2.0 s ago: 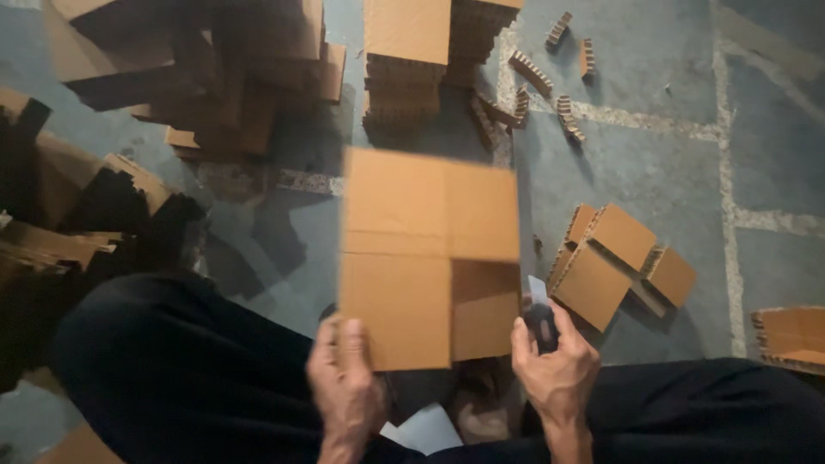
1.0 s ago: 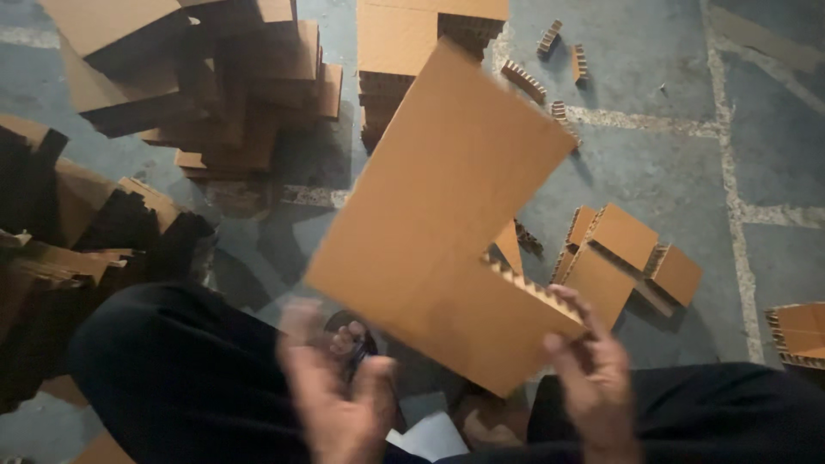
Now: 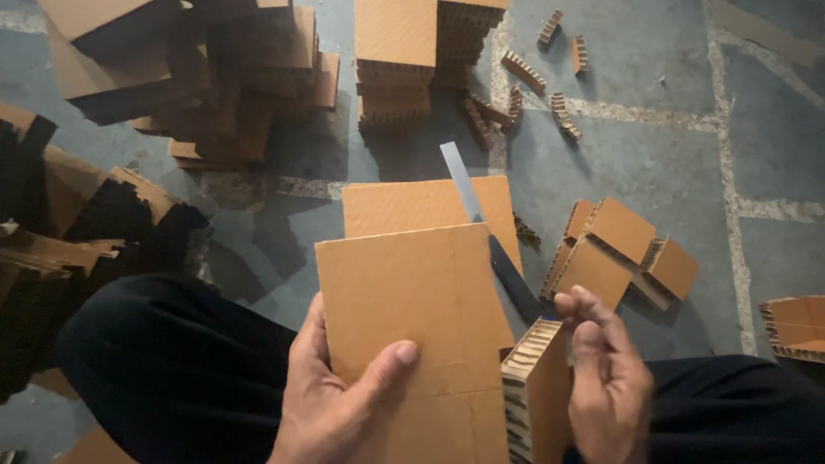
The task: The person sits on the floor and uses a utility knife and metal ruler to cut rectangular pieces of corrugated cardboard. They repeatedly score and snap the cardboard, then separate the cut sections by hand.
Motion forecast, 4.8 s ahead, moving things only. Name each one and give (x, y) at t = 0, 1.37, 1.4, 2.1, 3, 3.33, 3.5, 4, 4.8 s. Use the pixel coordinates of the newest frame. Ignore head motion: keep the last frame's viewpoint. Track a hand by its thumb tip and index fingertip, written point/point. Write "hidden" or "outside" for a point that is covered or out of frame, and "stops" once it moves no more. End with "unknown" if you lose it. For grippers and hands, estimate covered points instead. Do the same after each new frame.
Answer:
scored L-shaped cardboard piece: (419, 348) (490, 390) (502, 390) (527, 342) (523, 326) (517, 339) (520, 344) (512, 325) (494, 313)
long honeycomb cardboard strip: hidden hidden hidden (524, 435) (544, 346) (520, 378) (522, 374) (706, 314) (554, 121)
torn honeycomb cardboard strip: hidden hidden hidden hidden hidden hidden hidden (593, 329) (575, 313)
left hand: (409, 346)/(384, 292) (434, 424)/(414, 364) (436, 423)/(427, 380) (500, 424)/(476, 429) (475, 388)/(485, 367) (430, 411)/(458, 390) (438, 411)/(465, 382) (414, 390)/(434, 374) (448, 381)/(453, 353)
right hand: (583, 321)/(575, 288) (561, 439)/(547, 394) (542, 446)/(538, 406) (494, 418)/(502, 386) (519, 351)/(528, 330) (550, 388)/(553, 319) (548, 359)/(546, 338) (609, 304)/(619, 269) (544, 303)/(554, 294)

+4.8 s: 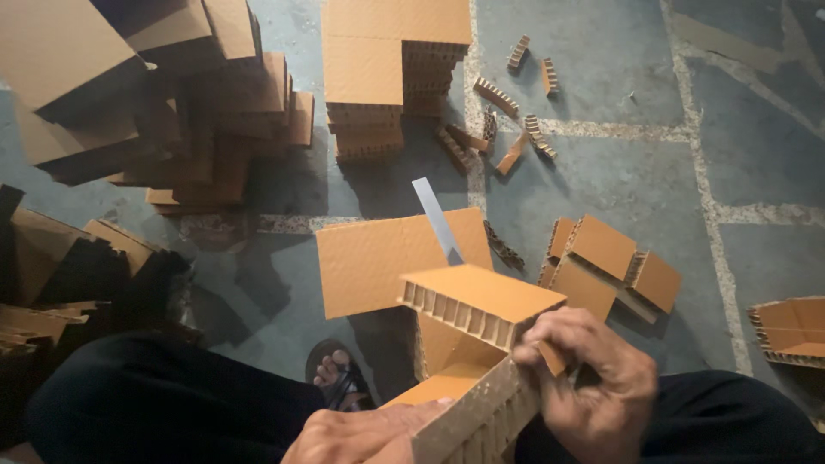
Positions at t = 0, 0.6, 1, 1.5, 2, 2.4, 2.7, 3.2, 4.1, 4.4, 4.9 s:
scored L-shaped cardboard piece: (470, 354) (460, 342) (460, 344) (452, 338) (460, 334) (485, 380) (512, 334) (471, 349) (455, 361) (451, 346) (486, 339)
torn honeycomb cardboard strip: (548, 354) (536, 330) (560, 320) (543, 320) (505, 262) (477, 219) (457, 188) stops
curved honeycomb cardboard strip: hidden hidden hidden hidden hidden hidden hidden (458, 396) (520, 396) (549, 369) (822, 376)
left hand: (427, 430)/(432, 399) (391, 410)/(391, 386) (398, 419)/(407, 396) (394, 428)/(393, 393) (404, 456)/(415, 412) (448, 431)/(468, 355) (455, 399)/(382, 287) (453, 415)/(430, 371) (481, 435)/(468, 430) (483, 456)/(488, 381) (457, 436)/(473, 407)
right hand: (520, 342)/(530, 332) (562, 347)/(541, 309) (547, 314)/(543, 305) (545, 316)/(538, 297) (703, 336)/(725, 321) outside/(503, 310) (568, 373)/(586, 301) (540, 332)/(550, 276) (516, 382)/(514, 372) (555, 395)/(560, 318) (641, 298)/(662, 288)

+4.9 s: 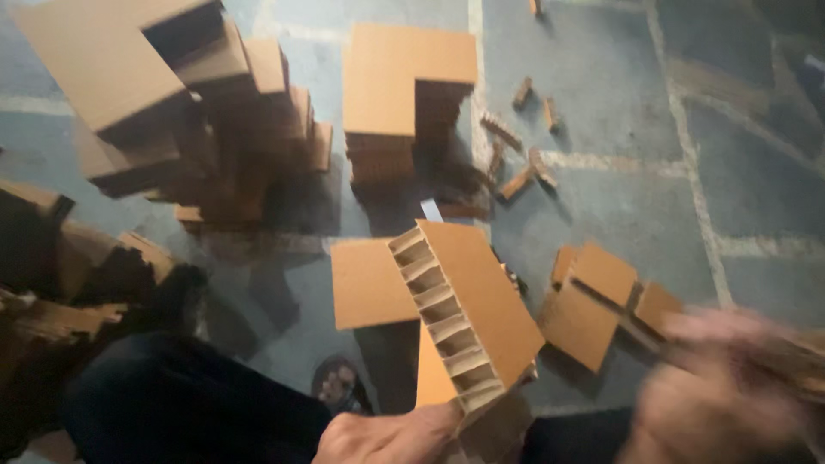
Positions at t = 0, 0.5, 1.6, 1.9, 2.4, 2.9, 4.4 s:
utility knife with black and blue handle: (453, 287) (453, 287) (453, 287) (453, 287) (429, 264) (360, 268) (375, 311)
scored L-shaped cardboard piece: (470, 329) (564, 343) hidden hidden hidden hidden hidden
curved honeycomb cardboard strip: (767, 354) hidden (531, 251) stops
left hand: (443, 417)/(458, 391) (493, 407)/(547, 334) (413, 279)/(400, 187) (389, 335)/(374, 226) (376, 313)/(375, 222) (373, 311)/(374, 222) (379, 307)/(378, 220)
right hand: (613, 292)/(629, 281) (544, 328)/(539, 254) (590, 328)/(588, 329) (586, 314)/(620, 324) (461, 273)/(470, 251) (408, 251)/(414, 228) (416, 302)/(416, 283)

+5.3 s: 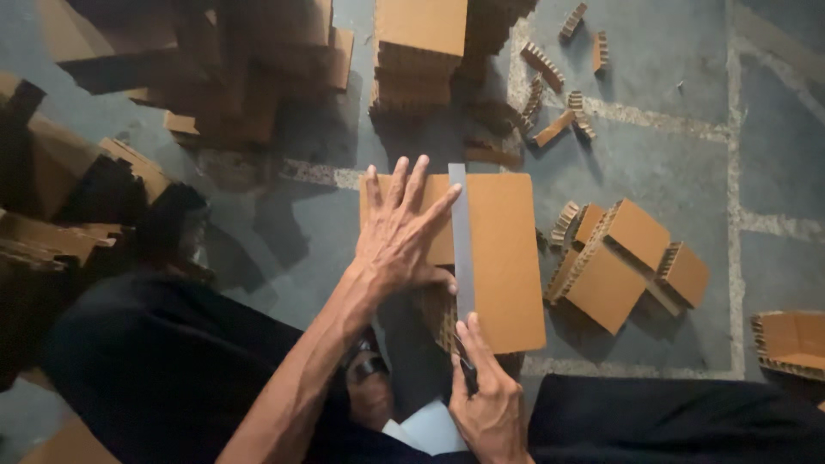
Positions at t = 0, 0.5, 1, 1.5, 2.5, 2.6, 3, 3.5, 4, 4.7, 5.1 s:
utility knife with black and blue handle: (469, 371) (504, 388) stops
metal ruler: (464, 264) (467, 281) (467, 277) stops
left hand: (452, 299)/(455, 186) (455, 302)/(462, 193) (455, 303)/(461, 192) (457, 303)/(462, 190) (456, 303)/(431, 169) (457, 303)/(431, 169) (458, 302)/(430, 170) (461, 299)/(461, 186) stops
right hand: (458, 359)/(462, 324) (474, 377)/(484, 354) (475, 370)/(481, 349) stops

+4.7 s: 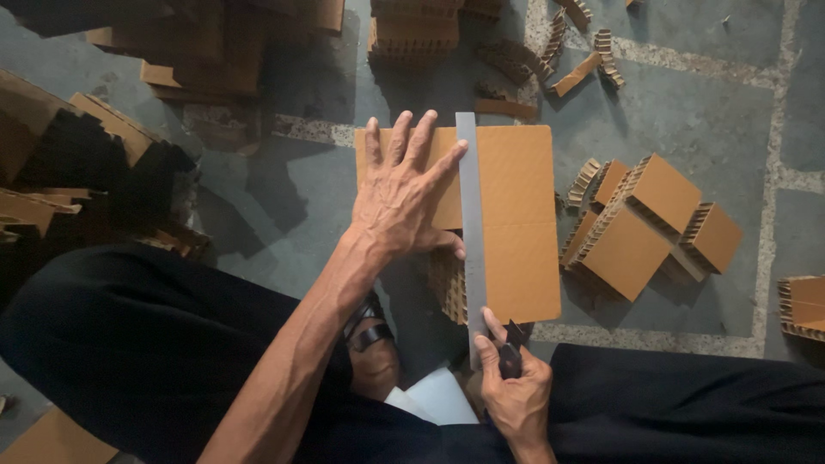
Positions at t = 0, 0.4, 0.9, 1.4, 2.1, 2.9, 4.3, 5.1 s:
utility knife with black and blue handle: (511, 358) (509, 359) (504, 359) (534, 366) (490, 204) (494, 199) (562, 367) (500, 202)
metal ruler: (472, 240) (471, 240) (470, 244) (469, 241) (465, 243) (463, 245) (530, 245) (527, 242)
left hand: (462, 271)/(466, 145) (460, 271)/(465, 145) (462, 266)/(454, 143) (459, 268)/(456, 139) (457, 266)/(457, 148) (453, 265)/(457, 144) (438, 256)/(447, 133) (433, 242)/(446, 130)
right hand: (479, 341)/(486, 317) (479, 339)/(485, 316) (476, 337)/(483, 312) (499, 355)/(514, 340) (486, 182)/(493, 154) (478, 165)/(479, 138) (529, 340)/(539, 344) (495, 178)/(505, 146)

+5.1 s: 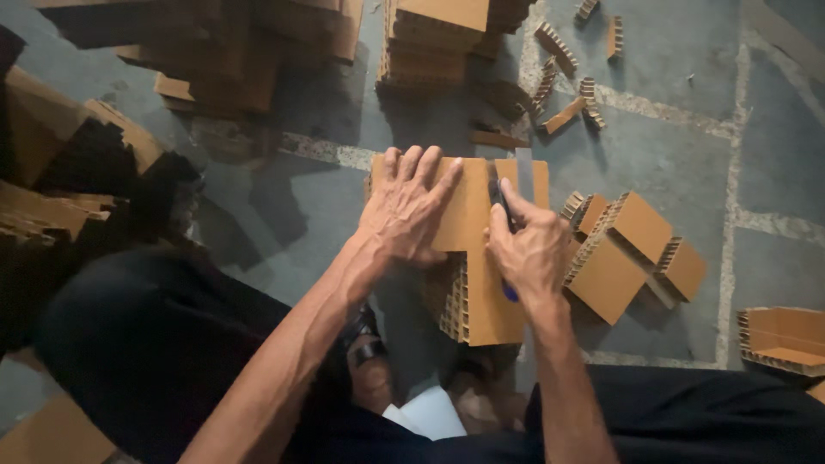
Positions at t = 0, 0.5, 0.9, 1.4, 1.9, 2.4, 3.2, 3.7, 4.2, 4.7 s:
utility knife with black and blue handle: (503, 226) (504, 214) (514, 207) (511, 325) (511, 363) (501, 386) (490, 393) (499, 423) (479, 221) (480, 216)
left hand: (436, 261)/(455, 158) (434, 263)/(453, 155) (433, 261)/(449, 155) (436, 259)/(453, 155) (440, 259)/(455, 155) (435, 258)/(456, 157) (440, 259)/(456, 158) (441, 259)/(453, 156) (438, 255)/(444, 146) (436, 259)/(441, 149)
right hand: (499, 203)/(508, 175) (489, 185)/(493, 161) (509, 191)/(493, 176) (502, 325)/(496, 298) (502, 367)/(504, 351) (493, 377)/(499, 345) (480, 375)/(489, 346) (494, 414)/(494, 379) (476, 201)/(487, 173) (477, 192)/(484, 165)

